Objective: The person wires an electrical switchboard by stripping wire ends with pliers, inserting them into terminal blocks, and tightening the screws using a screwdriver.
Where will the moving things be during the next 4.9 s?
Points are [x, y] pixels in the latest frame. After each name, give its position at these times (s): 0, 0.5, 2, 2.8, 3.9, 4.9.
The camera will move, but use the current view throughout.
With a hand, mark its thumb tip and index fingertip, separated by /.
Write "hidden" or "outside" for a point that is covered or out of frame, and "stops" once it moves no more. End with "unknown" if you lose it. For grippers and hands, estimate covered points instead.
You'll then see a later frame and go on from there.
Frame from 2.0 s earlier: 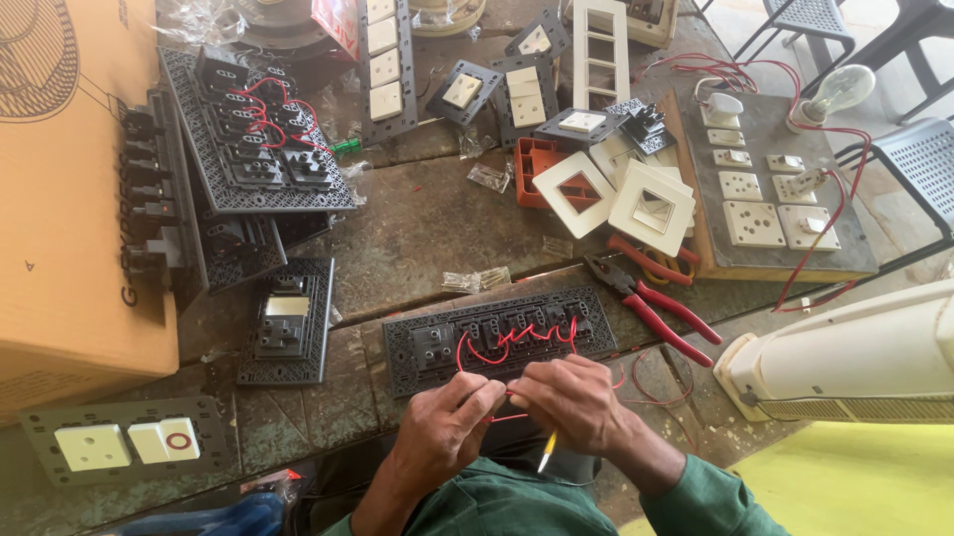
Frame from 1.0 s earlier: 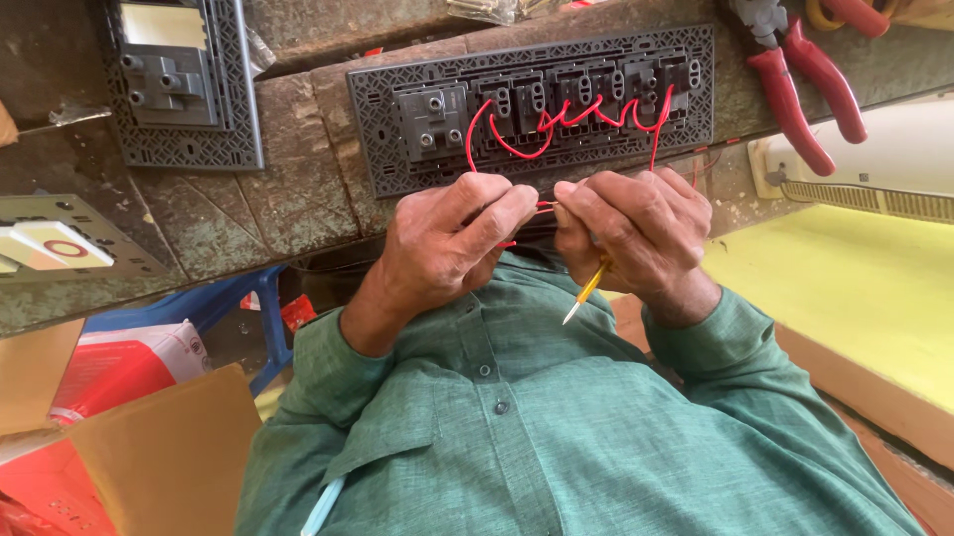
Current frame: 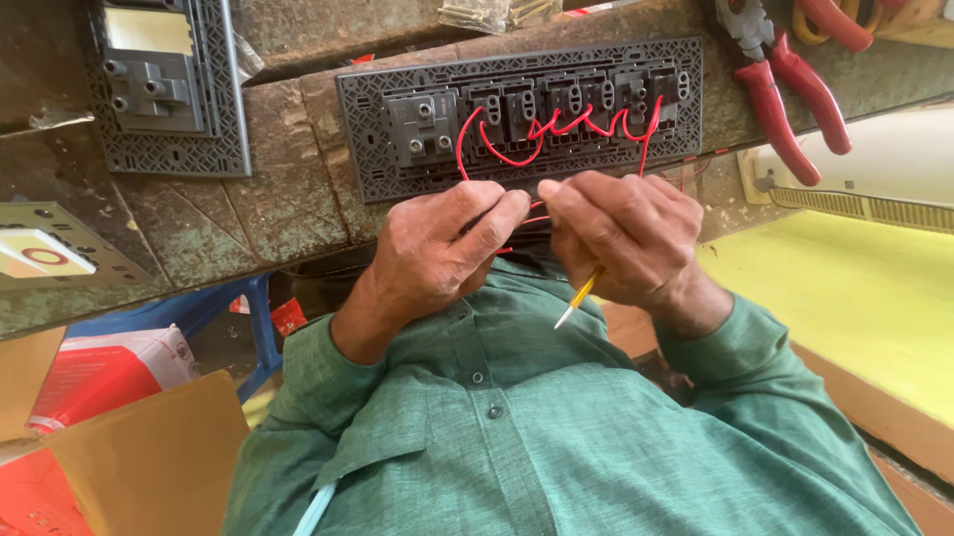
yellow screwdriver: [587, 286] [589, 280] [405, 153] [365, 164] hidden hidden
short red jumper wire: [459, 156] [452, 158] [400, 233] stops
long red wire: [537, 220] [531, 222] [428, 250] [424, 250] [428, 249] [432, 245]
left hand: [506, 226]/[527, 199] [505, 227]/[520, 200] [405, 186]/[383, 140] [402, 187]/[388, 142] [402, 187]/[389, 159] [406, 187]/[379, 147]
right hand: [564, 199]/[552, 181] [556, 196]/[541, 190] [443, 158]/[425, 142] [395, 176]/[351, 146] [425, 211]/[352, 179] [435, 201]/[379, 153]

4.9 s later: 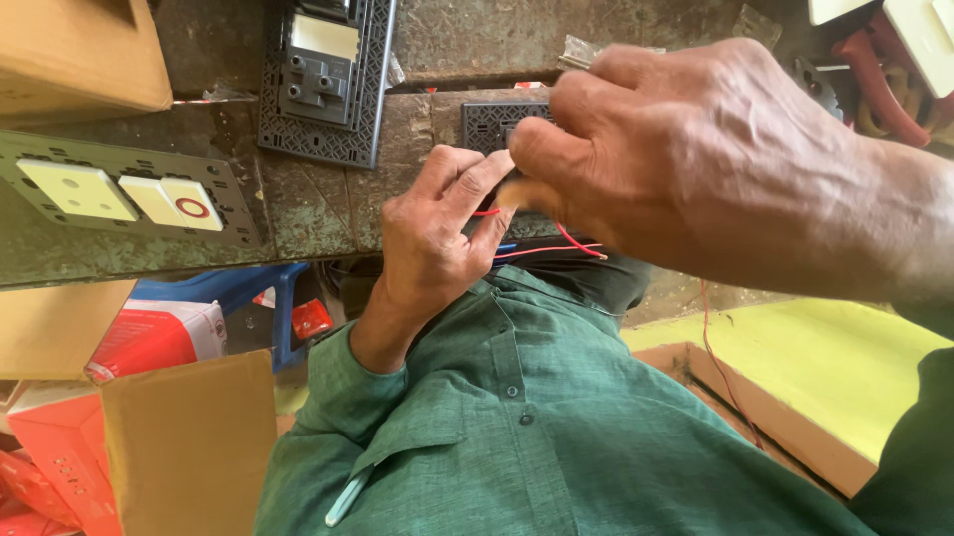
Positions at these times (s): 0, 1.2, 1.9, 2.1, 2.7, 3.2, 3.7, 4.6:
yellow screwdriver: hidden [574, 152] [522, 174] [521, 172] [609, 81] [651, 137] [680, 175] hidden
short red jumper wire: [569, 238] [569, 238] [569, 238] [569, 238] [543, 164] [527, 123] [518, 131] [496, 158]
long red wire: [537, 250] [544, 260] [592, 255] [594, 253] [575, 249] [510, 248] [516, 248] [529, 264]
left hand: [519, 197]/[510, 158] [520, 198]/[506, 162] [569, 230]/[549, 221] [567, 224]/[553, 216] [525, 176]/[524, 173] [502, 145]/[500, 140] [502, 158]/[493, 152] [497, 177]/[490, 160]
right hand: [571, 205]/[535, 158] [583, 214]/[541, 166] [539, 184]/[506, 149] [533, 182]/[487, 137] [583, 88]/[579, 54] [517, 192]/[535, 166] [536, 189]/[519, 160] [525, 195]/[520, 136]

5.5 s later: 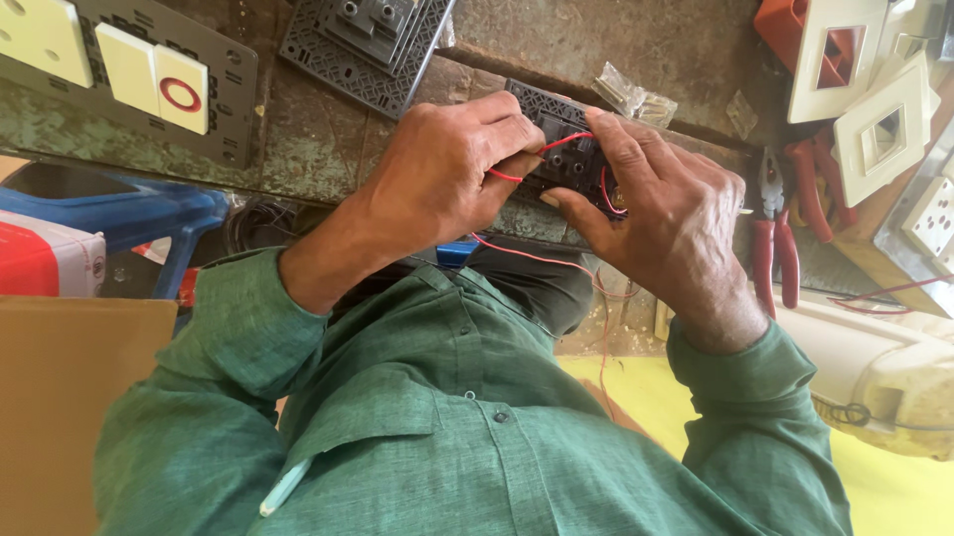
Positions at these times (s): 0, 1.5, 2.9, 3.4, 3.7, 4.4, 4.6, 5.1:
yellow screwdriver: hidden [616, 179] [589, 176] [605, 166] hidden hidden hidden hidden
long red wire: [534, 258] [542, 263] [534, 259] [531, 255] [528, 255] [519, 242] [510, 241] [497, 241]
left hand: [537, 165]/[537, 146] [546, 172]/[538, 163] [543, 168]/[534, 159] [542, 164]/[534, 155] [540, 167]/[537, 152] [550, 157]/[558, 133] [548, 155]/[551, 138] [549, 167]/[556, 131]
right hand: [552, 196]/[593, 110] [612, 174]/[661, 154] [567, 182]/[606, 138] [573, 188]/[602, 141] [573, 183]/[588, 149] [606, 172]/[638, 127] [597, 174]/[629, 125] [615, 186]/[641, 142]

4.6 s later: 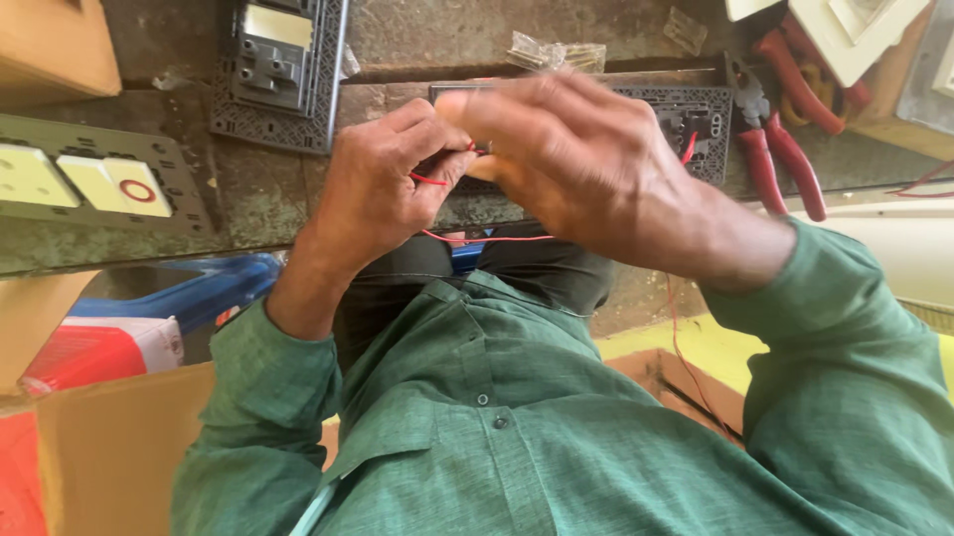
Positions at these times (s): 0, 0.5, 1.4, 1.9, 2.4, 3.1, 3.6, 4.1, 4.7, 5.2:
yellow screwdriver: hidden hidden [518, 155] [635, 226] [726, 282] [609, 295] [597, 310] [563, 298] [563, 29] outside
short red jumper wire: [473, 147] [474, 146] [477, 143] hidden hidden hidden hidden [467, 116] stops
long red wire: [507, 238] [494, 242] [507, 241] [498, 225] [489, 208] [400, 257] stops
thin black wire: [410, 277] [410, 277] [410, 277] [410, 277] [410, 277] [489, 281] [554, 295] [457, 310] [487, 284] [482, 279]
left hand: [469, 156]/[462, 140] [474, 166]/[461, 134] [495, 189]/[482, 127] unknown
right hand: [495, 162]/[468, 117] [508, 169]/[472, 130] [514, 168]/[523, 136] unknown

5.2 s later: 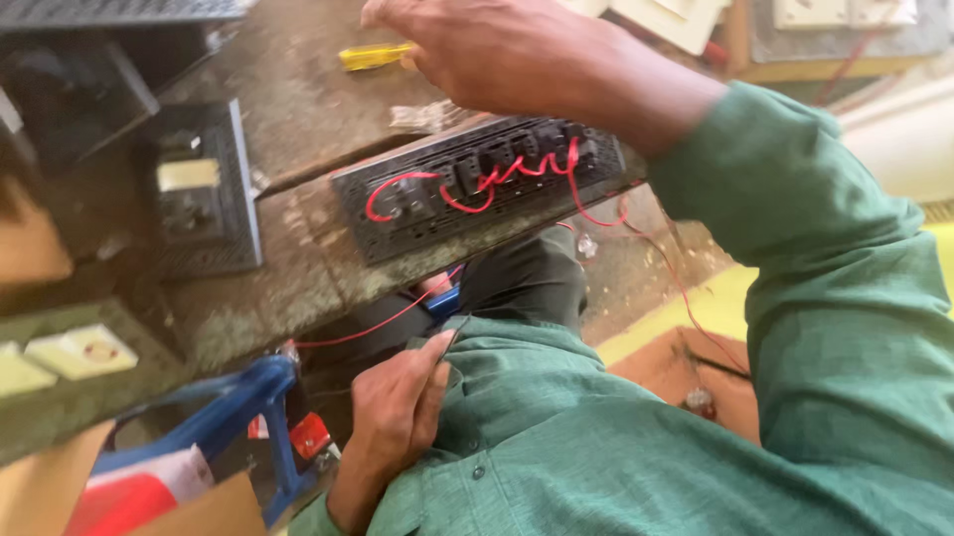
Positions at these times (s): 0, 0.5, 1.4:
yellow screwdriver: [391, 55] [431, 69] [431, 69]
red-handled pliers: hidden [675, 139] [707, 243]
left hand: [445, 362]/[446, 331] [466, 334]/[472, 308] [486, 322]/[485, 308]
right hand: [411, 69]/[378, 18] [671, 186]/[703, 134] [699, 292]/[659, 246]

